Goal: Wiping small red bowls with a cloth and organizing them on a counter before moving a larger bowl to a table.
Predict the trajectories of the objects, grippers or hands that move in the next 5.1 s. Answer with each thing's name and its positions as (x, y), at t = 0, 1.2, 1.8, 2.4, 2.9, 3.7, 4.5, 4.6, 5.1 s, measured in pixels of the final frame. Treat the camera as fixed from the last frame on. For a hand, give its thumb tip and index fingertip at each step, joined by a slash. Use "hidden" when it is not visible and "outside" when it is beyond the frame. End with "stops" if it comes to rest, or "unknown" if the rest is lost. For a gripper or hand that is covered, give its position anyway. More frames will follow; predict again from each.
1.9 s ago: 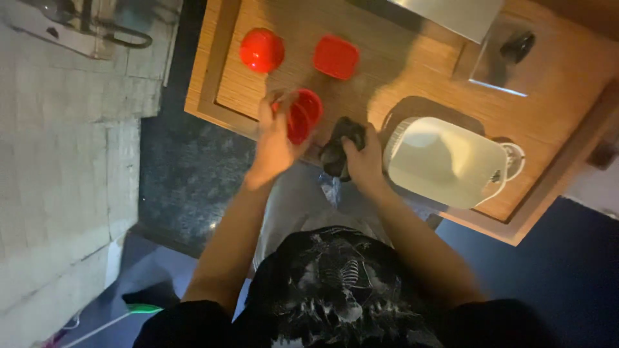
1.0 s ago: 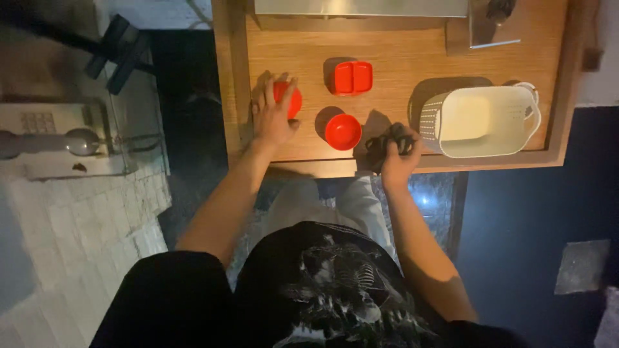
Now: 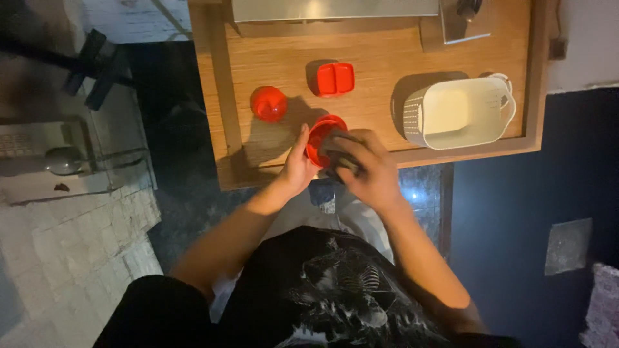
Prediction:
dark cloth: (339, 159) (410, 146) (377, 147) (313, 167) (307, 176) (318, 162) (310, 164) (306, 170) (326, 183)
small red bowl: (325, 139) (407, 142) (361, 137) (310, 148) (293, 149) (304, 170) (306, 158) (298, 153) (290, 170)
left hand: (300, 126)/(331, 122) (380, 125)/(389, 111) (323, 120)/(346, 111) (289, 135)/(301, 119) (292, 132)/(301, 124) (292, 135)/(317, 130) (287, 125)/(310, 119) (281, 120)/(306, 114) (287, 151)/(289, 122)
right hand: (341, 166)/(345, 140) (417, 165)/(409, 143) (389, 163)/(375, 127) (320, 175)/(311, 140) (314, 174)/(305, 143) (322, 183)/(310, 152) (314, 175)/(313, 145) (309, 194)/(289, 166) (329, 193)/(310, 164)

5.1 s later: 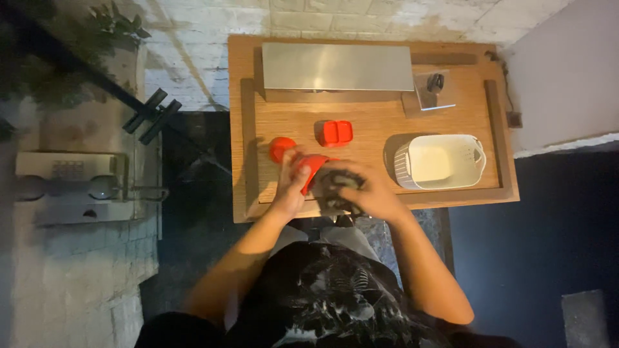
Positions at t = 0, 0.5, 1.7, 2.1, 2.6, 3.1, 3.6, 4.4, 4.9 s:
dark cloth: (338, 189) (356, 181) (415, 151) (422, 163) (433, 139) (451, 162) (455, 169) (444, 157) (454, 159)
small red bowl: (311, 171) (326, 177) (392, 134) (413, 130) (415, 151) (415, 150) (415, 148) (421, 140) (393, 158)
left hand: (306, 165)/(308, 149) (342, 203)/(326, 159) (373, 122)/(395, 119) (389, 122)/(402, 116) (416, 141)/(408, 124) (380, 152)/(391, 133) (394, 146)/(419, 133) (409, 138)/(407, 121) (408, 159)/(381, 149)
right hand: (340, 198)/(326, 173) (351, 186)/(353, 166) (416, 170)/(417, 133) (423, 175)/(430, 143) (436, 147)/(431, 135) (452, 165)/(453, 135) (453, 180)/(448, 150) (449, 158)/(444, 137) (446, 170)/(446, 146)

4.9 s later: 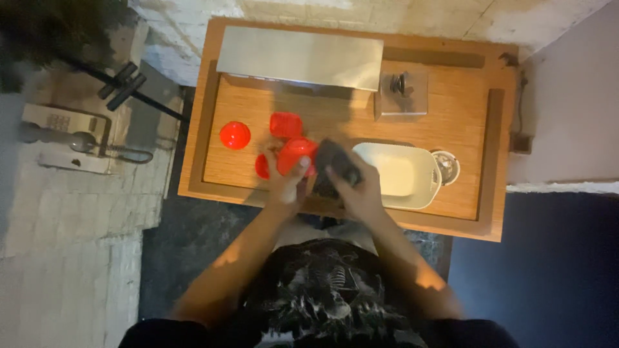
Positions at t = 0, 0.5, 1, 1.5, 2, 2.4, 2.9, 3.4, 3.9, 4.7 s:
dark cloth: (335, 167) (332, 182) (337, 168) (328, 172) (341, 172) (342, 167) (335, 167) (314, 175) (255, 164) (165, 180)
small red bowl: (297, 158) (305, 164) (302, 165) (295, 154) (305, 171) (305, 168) (300, 158) (279, 150) (217, 157) (139, 158)
left hand: (307, 160)/(292, 145) (322, 186)/(304, 148) (280, 156)/(304, 146) (278, 152)/(304, 130) (317, 186)/(312, 137) (316, 183)/(304, 133) (289, 155)/(300, 132) (249, 145)/(269, 125) (223, 184)/(216, 132) (136, 195)/(150, 133)
right hand: (324, 178)/(328, 151) (335, 186)/(337, 152) (330, 175)/(332, 150) (319, 179)/(326, 155) (338, 171)/(341, 146) (338, 178)/(337, 147) (333, 169)/(337, 138) (308, 190)/(307, 155) (253, 163)/(257, 136) (157, 179)/(159, 159)

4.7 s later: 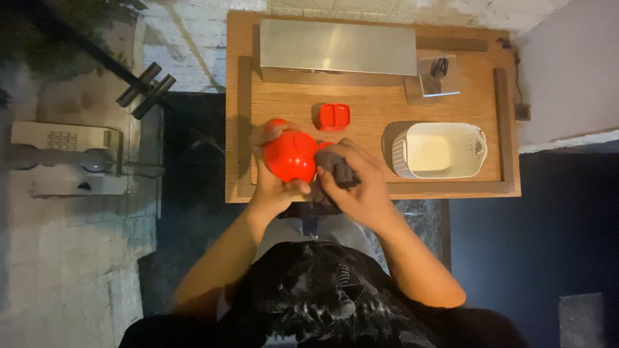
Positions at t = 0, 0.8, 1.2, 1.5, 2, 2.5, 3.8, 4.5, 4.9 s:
dark cloth: (335, 172) (338, 167) (336, 164) (340, 156) (324, 158) (358, 135) (362, 183) (359, 137) (354, 154)
small red bowl: (290, 156) (300, 149) (300, 150) (299, 148) (288, 138) (321, 157) (334, 168) (321, 150) (327, 155)
left hand: (306, 192)/(287, 129) (325, 195)/(290, 129) (292, 153)/(303, 123) (274, 139)/(305, 122) (287, 142)/(286, 119) (320, 164)/(315, 143) (330, 154)/(335, 150) (317, 138)/(313, 142) (326, 148)/(313, 140)
right hand: (324, 173)/(325, 152) (325, 166)/(329, 150) (329, 171)/(330, 148) (328, 154)/(331, 141) (319, 148)/(329, 134) (349, 125)/(364, 115) (375, 168)/(364, 163) (359, 126)/(355, 126) (349, 140)/(348, 136)

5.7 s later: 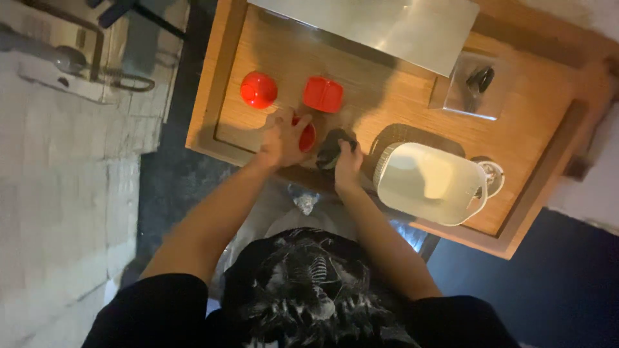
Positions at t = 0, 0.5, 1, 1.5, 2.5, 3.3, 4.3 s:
dark cloth: (335, 148) (330, 165) (318, 193) (213, 84) (155, 73) (149, 76) (281, 159)
small red bowl: (258, 89) (258, 89) (254, 89) (210, 88) (210, 87) (196, 80) (231, 153)
left hand: (312, 155)/(309, 116) (266, 137)/(270, 101) (247, 108)/(257, 77) (174, 52)/(216, 69) (193, 56)/(215, 66) (171, 49)/(199, 59) (236, 162)/(241, 148)
right hand: (344, 139)/(344, 135) (349, 158)/(338, 152) (338, 191)/(335, 181) (221, 92)/(223, 61) (154, 77)/(147, 62) (135, 100)/(136, 48) (286, 161)/(279, 155)

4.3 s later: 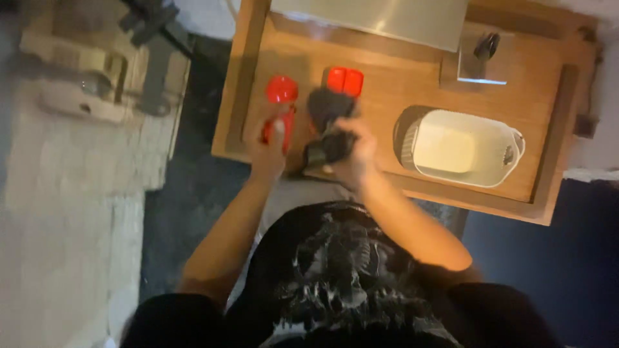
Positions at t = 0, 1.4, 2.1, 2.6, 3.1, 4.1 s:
dark cloth: (329, 128) (307, 118) (308, 40) (299, 106) (394, 104) (345, 83)
small red bowl: (279, 130) (267, 121) (281, 63) (255, 39) (277, 64) (316, 105)
small red bowl: (281, 91) (281, 91) (281, 91) (281, 91) (281, 91) (271, 78)
left hand: (291, 129)/(293, 117) (234, 98)/(260, 98) (261, 28)/(289, 41) (257, 39)/(252, 16) (335, 145)/(349, 130) (272, 76)/(274, 61)
right hand: (336, 127)/(326, 125) (313, 124)/(310, 92) (305, 55)/(306, 21) (310, 84)/(302, 93) (412, 101)/(407, 95) (360, 74)/(354, 74)

